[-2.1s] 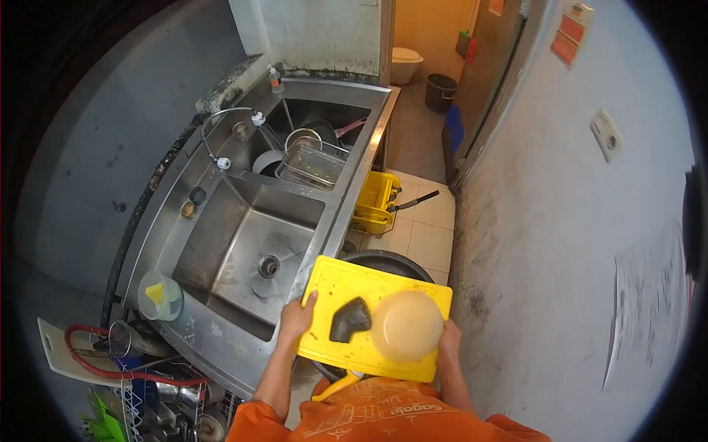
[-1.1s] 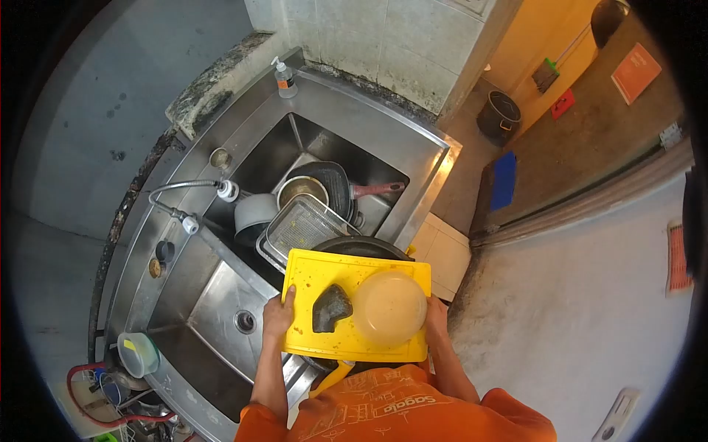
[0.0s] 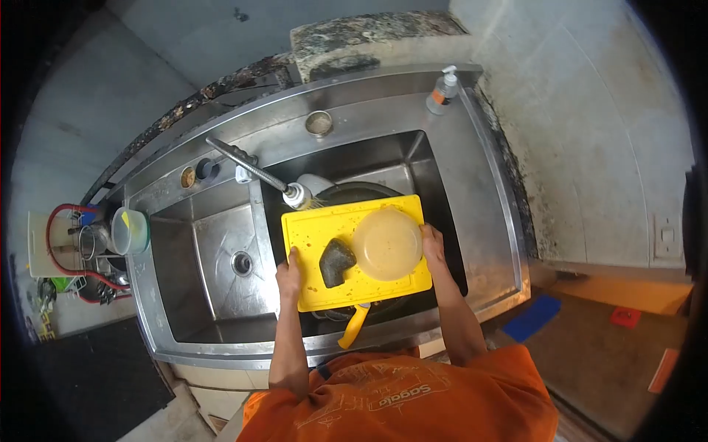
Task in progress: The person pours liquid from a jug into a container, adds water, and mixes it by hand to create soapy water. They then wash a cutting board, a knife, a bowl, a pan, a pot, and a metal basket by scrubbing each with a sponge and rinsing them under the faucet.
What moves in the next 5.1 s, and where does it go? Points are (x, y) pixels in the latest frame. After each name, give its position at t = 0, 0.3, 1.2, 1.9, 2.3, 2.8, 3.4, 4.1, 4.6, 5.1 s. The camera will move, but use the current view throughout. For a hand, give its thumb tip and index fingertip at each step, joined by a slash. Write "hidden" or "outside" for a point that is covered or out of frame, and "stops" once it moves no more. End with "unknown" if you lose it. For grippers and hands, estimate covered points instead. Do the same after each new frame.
yellow cutting board: (356, 252) (357, 257) (356, 251) (356, 255) (358, 254) (351, 262) (358, 274) stops
translucent plastic bowl: (387, 243) (388, 249) (385, 247) (392, 255) (393, 261) (399, 256) (420, 273) stops
dark stone pestle: (335, 261) (339, 268) (341, 266) (349, 271) (358, 266) (365, 270) (387, 298) stops
yellow-handled knife: (355, 325) (358, 326) (327, 314) (327, 311) (330, 311) (302, 326) (305, 324) (310, 322) stops
large black pan: (356, 203) (355, 210) (356, 215) (355, 218) (343, 241) (332, 251) (342, 246) (335, 243) stops
flexible faucet hose with white spray head: (273, 181) (273, 181) (273, 181) (273, 181) (262, 174) (259, 186) (262, 189) (268, 174) (259, 172) (259, 172)
round clear plastic container: (129, 231) (129, 231) (129, 231) (129, 231) (129, 231) (129, 231) (129, 231) (129, 231) (129, 231) (129, 246)
yellow and green sponge: (125, 220) (125, 220) (125, 220) (125, 220) (125, 220) (125, 220) (125, 220) (125, 220) (125, 220) (133, 236)
left hand: (291, 250)/(293, 264) (296, 256)/(298, 270) (300, 250)/(304, 266) (306, 254)/(299, 267) (309, 266)/(294, 262) (310, 272)/(302, 274) (314, 295)/(309, 290) (275, 331)/(274, 326) (172, 322)/(176, 317) (119, 262)/(125, 263)
right hand: (423, 226)/(416, 228) (418, 225)/(412, 228) (412, 222)/(412, 230) (414, 222)/(413, 221) (269, 191)/(277, 180) (265, 212)/(277, 204) (270, 217)/(283, 208) (283, 201)/(294, 187) (323, 253)/(330, 244) (308, 365)/(312, 367)

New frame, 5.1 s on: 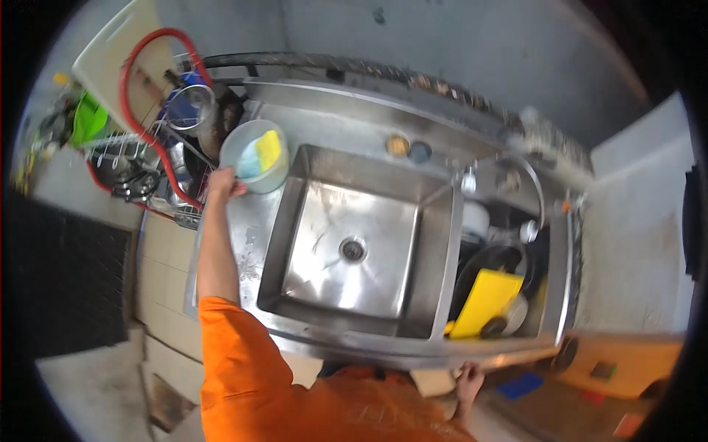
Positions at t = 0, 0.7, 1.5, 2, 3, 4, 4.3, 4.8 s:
round clear plastic container: (256, 156) (238, 196) (238, 196) (238, 196) (238, 196) (374, 315) (372, 303) (375, 302)
yellow and green sponge: (267, 149) hidden hidden hidden (253, 212) (363, 307) (358, 293) (365, 295)
jug of blue dish soap: hidden hidden (517, 368) (489, 329) (459, 439) (419, 391) (422, 369) (424, 354)
yellow mop bucket with wringer: hidden (471, 355) (454, 339) (440, 348) stops
left hand: (233, 164)/(238, 173) (323, 281)/(321, 270) (504, 370)/(522, 361) (498, 363)/(518, 353) (256, 247)/(235, 254) (344, 315)/(355, 288) (344, 298)/(353, 275) (346, 299)/(355, 275)
right hand: (468, 362)/(465, 365) (403, 406)/(399, 408) (435, 390)/(431, 392) (471, 313)/(476, 313) outside/(480, 430) (410, 367)/(401, 348) (409, 335)/(399, 327) (408, 323)/(409, 320)

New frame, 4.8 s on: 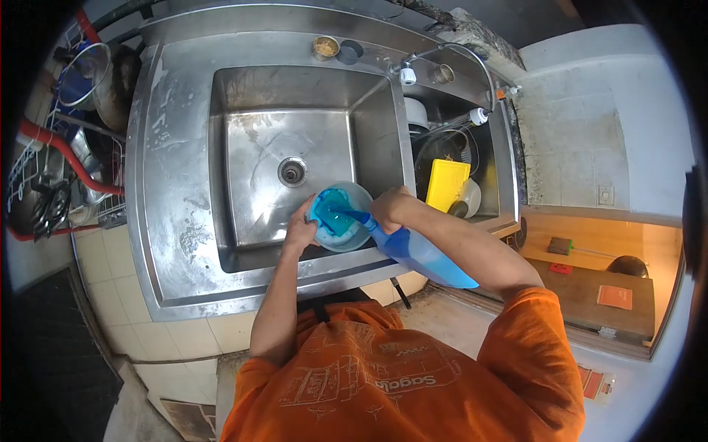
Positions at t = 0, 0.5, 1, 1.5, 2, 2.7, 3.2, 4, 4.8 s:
flexible faucet hose with white spray head: (490, 88) (490, 88) (490, 88) (490, 88) (490, 88) (490, 88) (471, 88) (464, 101) (464, 101)
round clear plastic container: (341, 217) (376, 211) (405, 206) (422, 150) (422, 146) (436, 143) (433, 139) (432, 142) (427, 151)
yellow and green sponge: (333, 211) (373, 207) (410, 207) (431, 152) (426, 151) (447, 147) (443, 143) (402, 144) (429, 169)
jug of blue dish soap: (424, 252) (456, 273) (483, 311) (494, 295) (443, 255) hidden hidden hidden hidden
left hand: (314, 222)/(314, 194) (347, 218)/(350, 189) (381, 217)/(374, 186) (415, 162)/(410, 146) (430, 157)/(419, 140) (432, 151)/(424, 132) (414, 138)/(410, 118) (412, 148)/(407, 127) (421, 157)/(420, 140)
right hand: (394, 225)/(391, 223) (444, 249)/(432, 233) (485, 323)/(488, 314) (471, 303)/(473, 299) (418, 264)/(420, 261) (509, 240)/(505, 244) (473, 111)/(475, 108) (403, 149)/(397, 129) (417, 151)/(412, 141)

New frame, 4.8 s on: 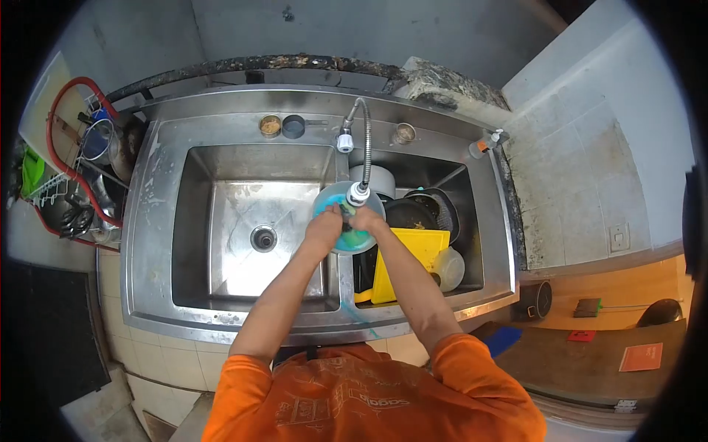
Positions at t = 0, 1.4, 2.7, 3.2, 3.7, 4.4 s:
yellow and green sponge: (353, 236) (353, 236) (335, 212) (345, 213) (357, 214) hidden
left hand: (333, 225)/(335, 207) (350, 208)/(351, 210) (319, 236)/(312, 216) (321, 236)/(313, 217) (335, 232)/(335, 213) (342, 225)/(332, 205)
right hand: (344, 219)/(344, 210) (351, 216)/(350, 204) (342, 232)/(342, 218) (337, 242)/(337, 225) (359, 230)/(363, 214) (360, 222)/(362, 214)

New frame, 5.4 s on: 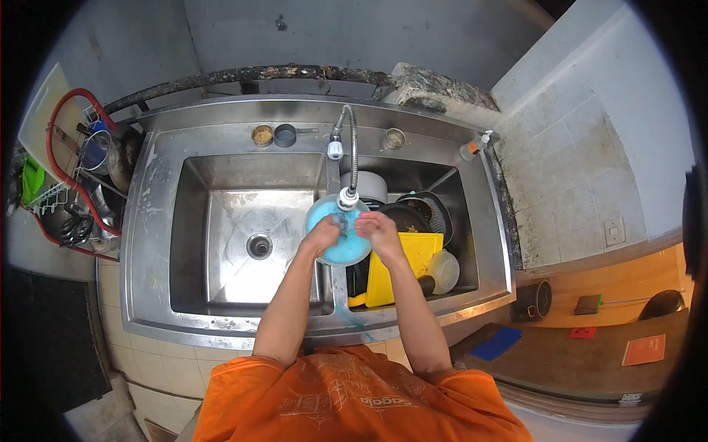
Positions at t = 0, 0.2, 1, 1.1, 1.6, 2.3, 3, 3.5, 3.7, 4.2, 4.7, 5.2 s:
left hand: (344, 227)/(346, 220) (339, 215)/(338, 224) (345, 231)/(351, 234) (344, 230)/(349, 234) (310, 226)/(302, 216) (308, 248)/(303, 234) (308, 246)/(302, 234) (306, 247)/(301, 234) (307, 248)/(305, 237) (306, 255)/(304, 239) (306, 254)/(304, 245) (307, 250)/(307, 247)
right hand: (363, 224)/(360, 220) (386, 232)/(383, 228) (345, 237)/(348, 233) (346, 234)/(347, 233) (367, 228)/(373, 221) (323, 219)/(316, 220) (327, 218)/(322, 218) (323, 229)/(315, 230) (343, 219)/(340, 219) (338, 226)/(339, 225) (327, 231)/(338, 213) (334, 237)/(339, 238)

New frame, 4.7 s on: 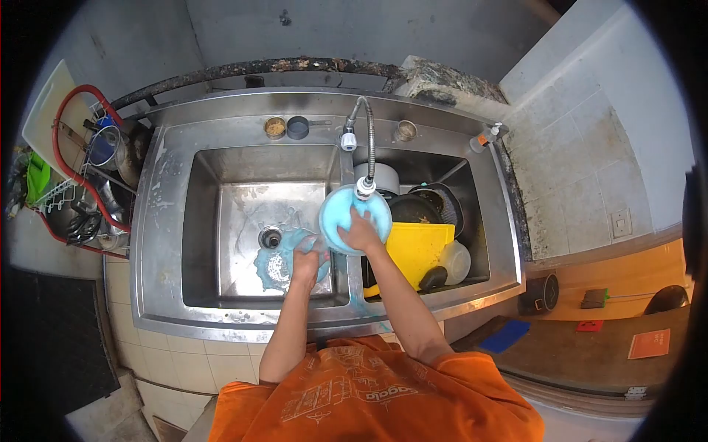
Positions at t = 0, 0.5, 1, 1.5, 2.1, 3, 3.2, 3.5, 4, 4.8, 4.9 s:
dark scouring pad: hidden hidden (363, 231) hidden hidden (367, 214) (360, 224) (359, 223) (354, 224) hidden hidden
left hand: (323, 244)/(321, 235) (324, 240)/(324, 237) (358, 236)/(360, 219) (359, 214)/(349, 203) (350, 202)/(349, 205) (351, 214)/(345, 205) (351, 209)/(354, 209) (359, 213)/(356, 213) (334, 224)/(329, 209) (321, 242)/(319, 230) (320, 242)/(317, 229)
right hand: (343, 221)/(354, 203) (349, 227)/(353, 228) (363, 230)/(363, 222) (363, 235)/(362, 220) (357, 222)/(358, 225) (374, 217)/(370, 213) (363, 219)/(371, 225) (365, 211)/(381, 206) (363, 218)/(376, 208) (333, 230)/(344, 210) (319, 227)/(329, 207)

